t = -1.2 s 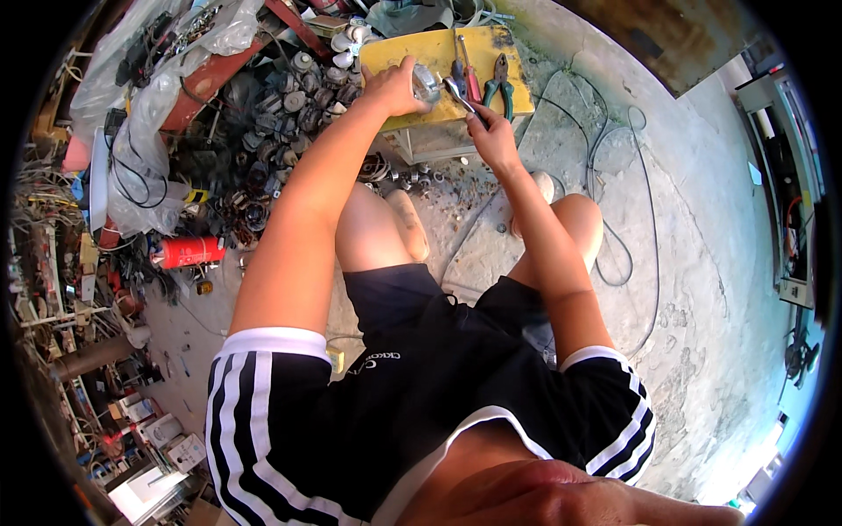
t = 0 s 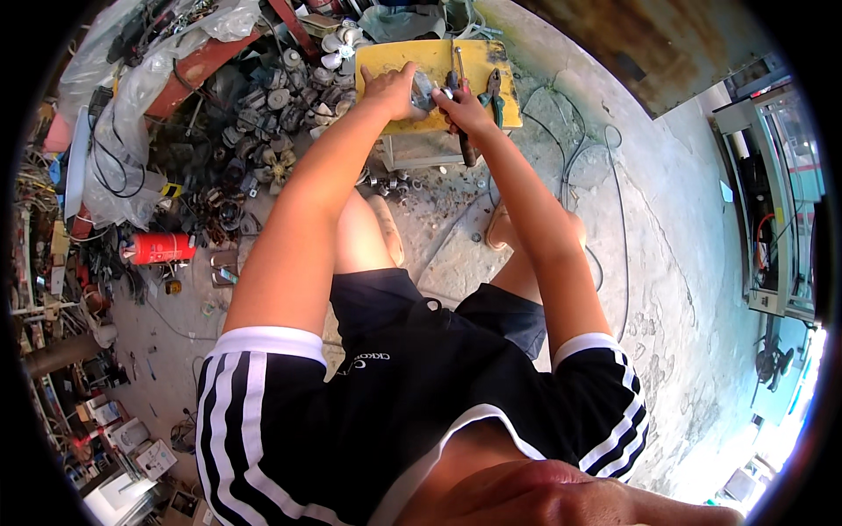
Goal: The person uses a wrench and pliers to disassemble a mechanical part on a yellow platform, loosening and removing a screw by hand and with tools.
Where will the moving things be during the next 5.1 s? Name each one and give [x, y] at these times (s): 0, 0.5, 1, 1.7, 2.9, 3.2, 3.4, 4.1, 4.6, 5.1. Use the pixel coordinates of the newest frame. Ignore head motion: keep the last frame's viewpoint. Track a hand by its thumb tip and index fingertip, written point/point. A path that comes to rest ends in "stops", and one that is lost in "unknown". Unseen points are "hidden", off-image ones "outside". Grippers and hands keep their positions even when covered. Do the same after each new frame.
grey metal motor: [421, 91] [423, 90] [425, 91] [422, 87] [421, 69] [426, 71] [429, 71] [425, 72] [433, 83] [436, 82]
ratchet wrench with black handle: [460, 130] [462, 116] [465, 129] [463, 125] [433, 100] [441, 104] [455, 103] [445, 102] [467, 109] [473, 104]
left hand: [423, 118]/[410, 66] [425, 117]/[410, 66] [426, 116]/[412, 67] [417, 115]/[416, 61] [430, 85]/[414, 47] [433, 87]/[424, 48] [436, 88]/[428, 49] [438, 88]/[415, 51] [445, 115]/[422, 60] [449, 104]/[426, 62]
right hand: [433, 93]/[439, 105] [435, 92]/[444, 97] [437, 90]/[452, 92] [434, 92]/[451, 92] [435, 84]/[441, 73] [455, 73]/[450, 76] [459, 70]/[444, 79] [444, 67]/[457, 65] [460, 66]/[462, 75] [465, 71]/[465, 61]

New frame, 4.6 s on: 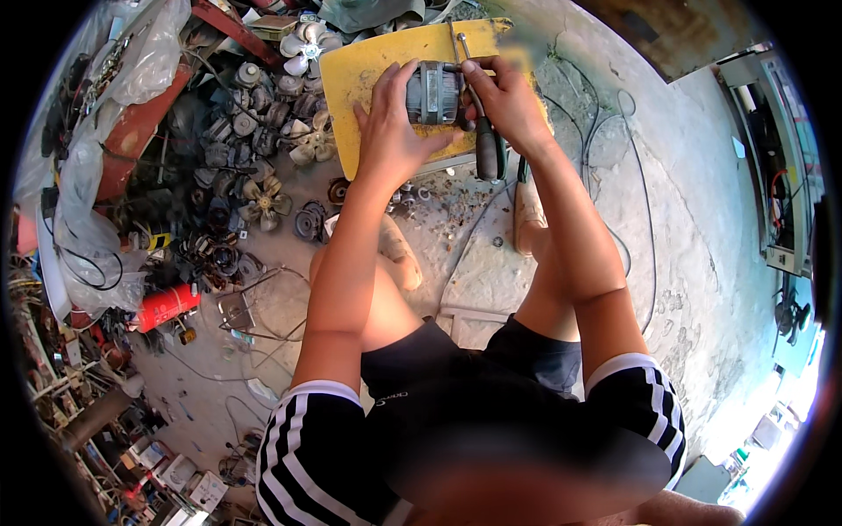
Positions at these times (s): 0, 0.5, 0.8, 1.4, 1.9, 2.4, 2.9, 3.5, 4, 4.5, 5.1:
grey metal motor: [432, 93] [435, 91] [428, 98] [442, 111] [444, 112] [447, 114] [409, 106] [407, 114] [420, 114] stops
ratchet wrench with black handle: [482, 122] [490, 115] [484, 128] [514, 135] [518, 134] [505, 141] [477, 119] [479, 142] [496, 155] [492, 148] [519, 152]
left hand: [453, 134]/[411, 64] [458, 120]/[415, 64] [450, 128]/[409, 70] [459, 142]/[433, 77] [463, 141]/[433, 76] [463, 147]/[439, 81] [433, 131]/[394, 79] [422, 141]/[393, 74] [443, 140]/[416, 73] [446, 128]/[420, 72] [449, 137]/[424, 71]
right hand: [465, 66]/[467, 74] [473, 72]/[468, 55] [467, 82]/[460, 74] [476, 73]/[466, 96] [478, 72]/[466, 92] [470, 80]/[468, 96] [464, 107]/[452, 89] [468, 151]/[462, 118] [476, 132]/[475, 133] [472, 133]/[470, 124] [504, 121]/[496, 124]

